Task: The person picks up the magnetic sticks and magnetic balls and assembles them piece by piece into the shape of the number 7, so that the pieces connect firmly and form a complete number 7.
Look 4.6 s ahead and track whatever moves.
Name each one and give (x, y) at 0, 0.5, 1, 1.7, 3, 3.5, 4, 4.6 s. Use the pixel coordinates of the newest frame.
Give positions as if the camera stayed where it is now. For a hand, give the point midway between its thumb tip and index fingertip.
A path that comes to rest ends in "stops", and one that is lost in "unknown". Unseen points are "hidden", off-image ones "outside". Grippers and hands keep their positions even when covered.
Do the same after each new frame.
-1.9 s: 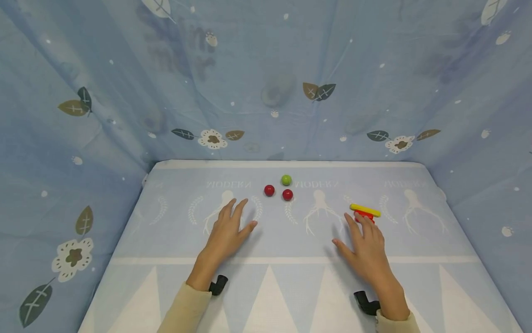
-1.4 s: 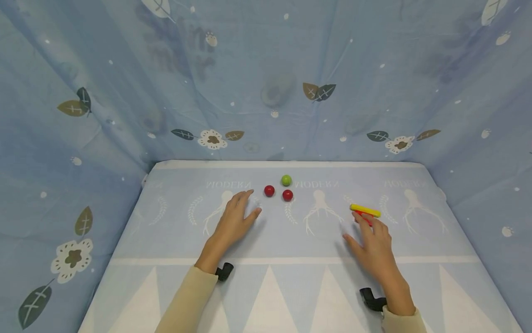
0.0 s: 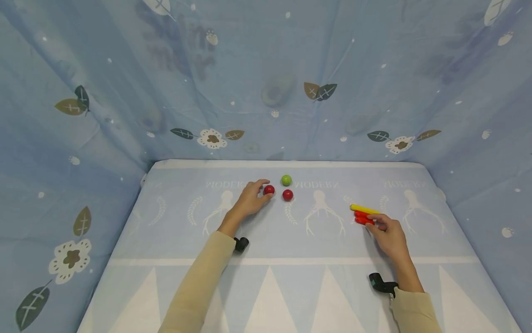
red magnetic ball: (269, 191) (269, 190) (269, 191) (263, 197) (254, 209) stops
short red magnetic stick: (364, 221) (364, 221) (365, 223) (345, 219) (287, 210) (276, 210) (272, 210) (268, 210)
left hand: (269, 189) (268, 190) (268, 190) (263, 196) (253, 208) stops
right hand: (367, 221) (366, 224) (366, 226) (345, 222) (285, 213) (275, 212) (270, 211) (267, 211)

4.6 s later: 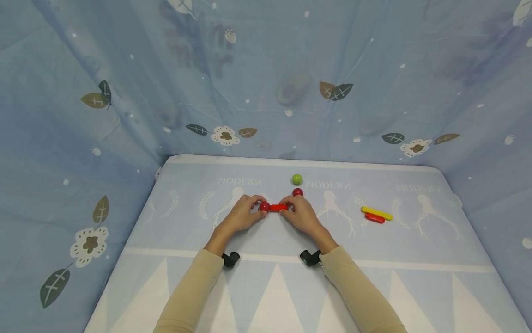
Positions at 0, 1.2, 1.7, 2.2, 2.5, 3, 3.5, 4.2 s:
red magnetic ball: (298, 193) (298, 193) (298, 193) (298, 193) (298, 193) (298, 193) (296, 199) (294, 207)
right hand: (278, 209) (297, 197) (302, 190) (299, 191) (296, 192) (297, 192) (295, 199) (292, 207)

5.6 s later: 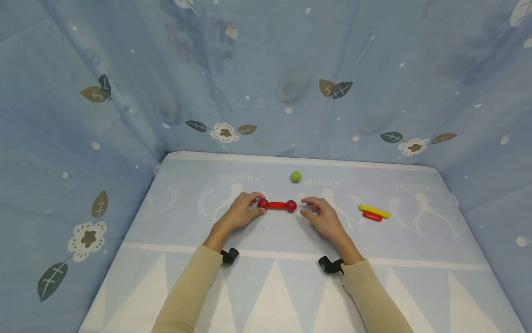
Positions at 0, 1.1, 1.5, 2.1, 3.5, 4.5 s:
right hand: (299, 207) (340, 211) (358, 213) (373, 215) (373, 221) (366, 219)

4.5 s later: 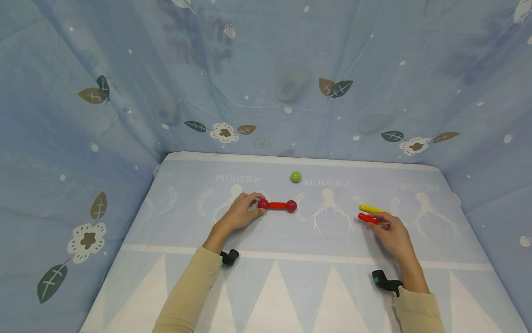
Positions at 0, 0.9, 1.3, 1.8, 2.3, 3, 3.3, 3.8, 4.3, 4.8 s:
short red magnetic stick: (368, 219) (337, 222) (320, 225) (307, 225) (290, 226) (275, 230) (271, 233) (267, 235) stops
right hand: (367, 219) (336, 224) (318, 227) (304, 228) (287, 229) (271, 233) (269, 235) (265, 237) (268, 236) (289, 229)

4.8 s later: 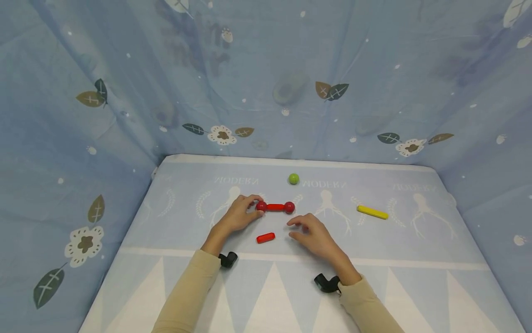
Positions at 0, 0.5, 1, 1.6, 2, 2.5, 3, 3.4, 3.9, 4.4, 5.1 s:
long yellow magnetic stick: (372, 212) (372, 212) (372, 212) (372, 212) (372, 212) (372, 212) (372, 211) (372, 211) (369, 209) (354, 213) (327, 214)
right hand: (287, 231) (309, 225) (331, 222) (351, 219) (364, 213) (371, 205) (366, 209) (366, 209) (363, 206) (350, 207) (325, 207)

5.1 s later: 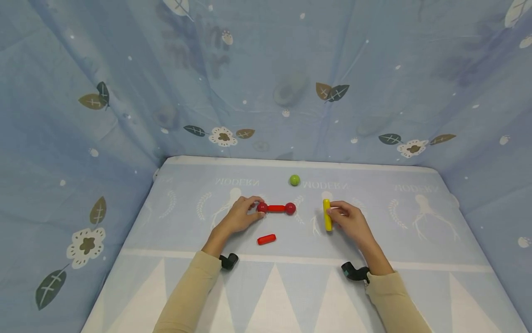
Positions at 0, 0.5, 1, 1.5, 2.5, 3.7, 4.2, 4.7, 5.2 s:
long yellow magnetic stick: (327, 216) (314, 218) (302, 220) (290, 225) (285, 227) stops
left hand: (262, 209) (262, 210) (262, 210) (262, 210) (262, 210) (261, 207) (266, 231) (269, 238) (269, 241)
right hand: (326, 208) (312, 211) (302, 214) (291, 220) (286, 223) stops

